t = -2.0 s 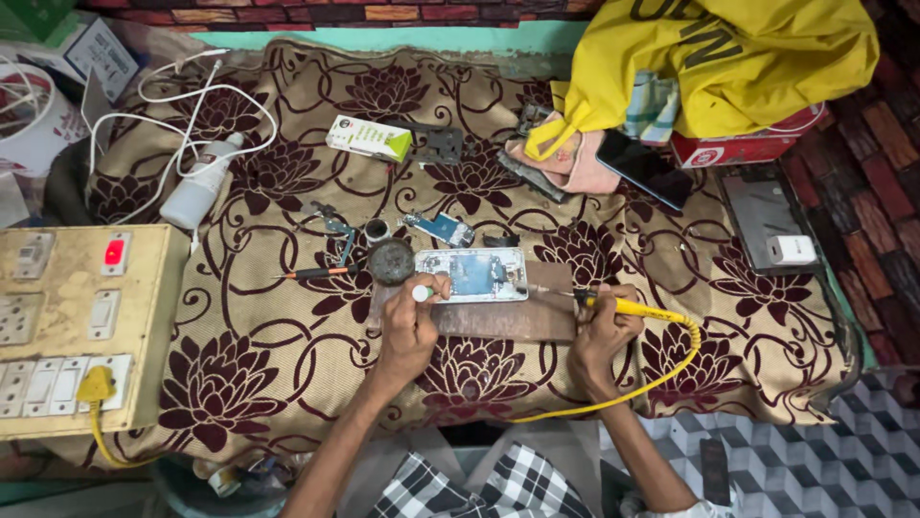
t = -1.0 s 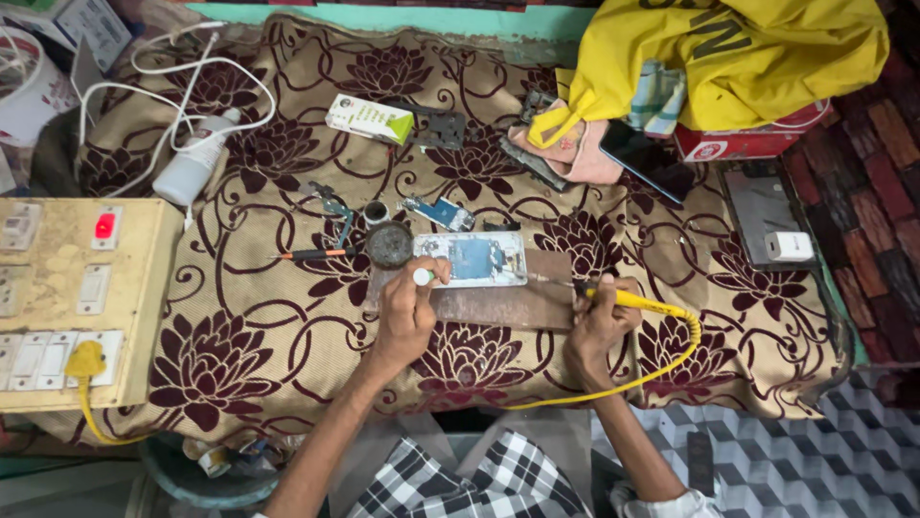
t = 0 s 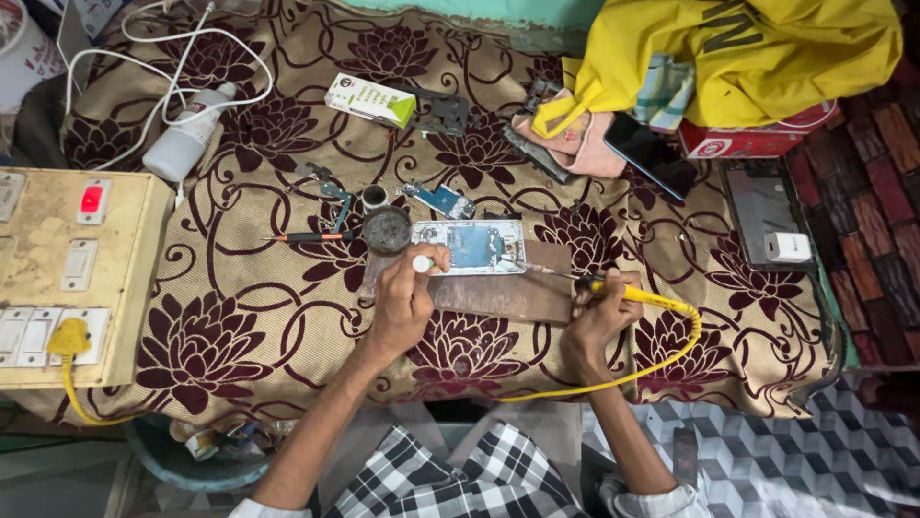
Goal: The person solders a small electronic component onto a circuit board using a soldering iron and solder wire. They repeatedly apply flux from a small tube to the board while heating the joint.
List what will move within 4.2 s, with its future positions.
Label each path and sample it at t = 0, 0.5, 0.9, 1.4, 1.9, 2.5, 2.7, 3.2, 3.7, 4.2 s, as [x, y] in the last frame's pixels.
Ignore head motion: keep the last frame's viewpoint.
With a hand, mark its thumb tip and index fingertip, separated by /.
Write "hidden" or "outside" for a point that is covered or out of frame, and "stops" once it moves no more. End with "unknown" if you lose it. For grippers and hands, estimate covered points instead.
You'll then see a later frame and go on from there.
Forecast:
yellow soldering iron: [615, 289] [606, 285] [610, 286] [603, 290] [609, 307] stops
green screwdriver with white cap: [425, 263] [426, 264] [427, 267] [422, 262] [409, 254] [438, 241] [465, 233] [468, 234] [481, 244] [484, 245]
left hand: [428, 261]/[439, 262] [423, 259]/[441, 261] [419, 271]/[440, 266] [415, 276]/[438, 265] [410, 272]/[427, 259] [449, 252]/[459, 241] [468, 243]/[481, 235] [465, 246]/[479, 231] [475, 249]/[493, 243] [477, 252]/[496, 238]

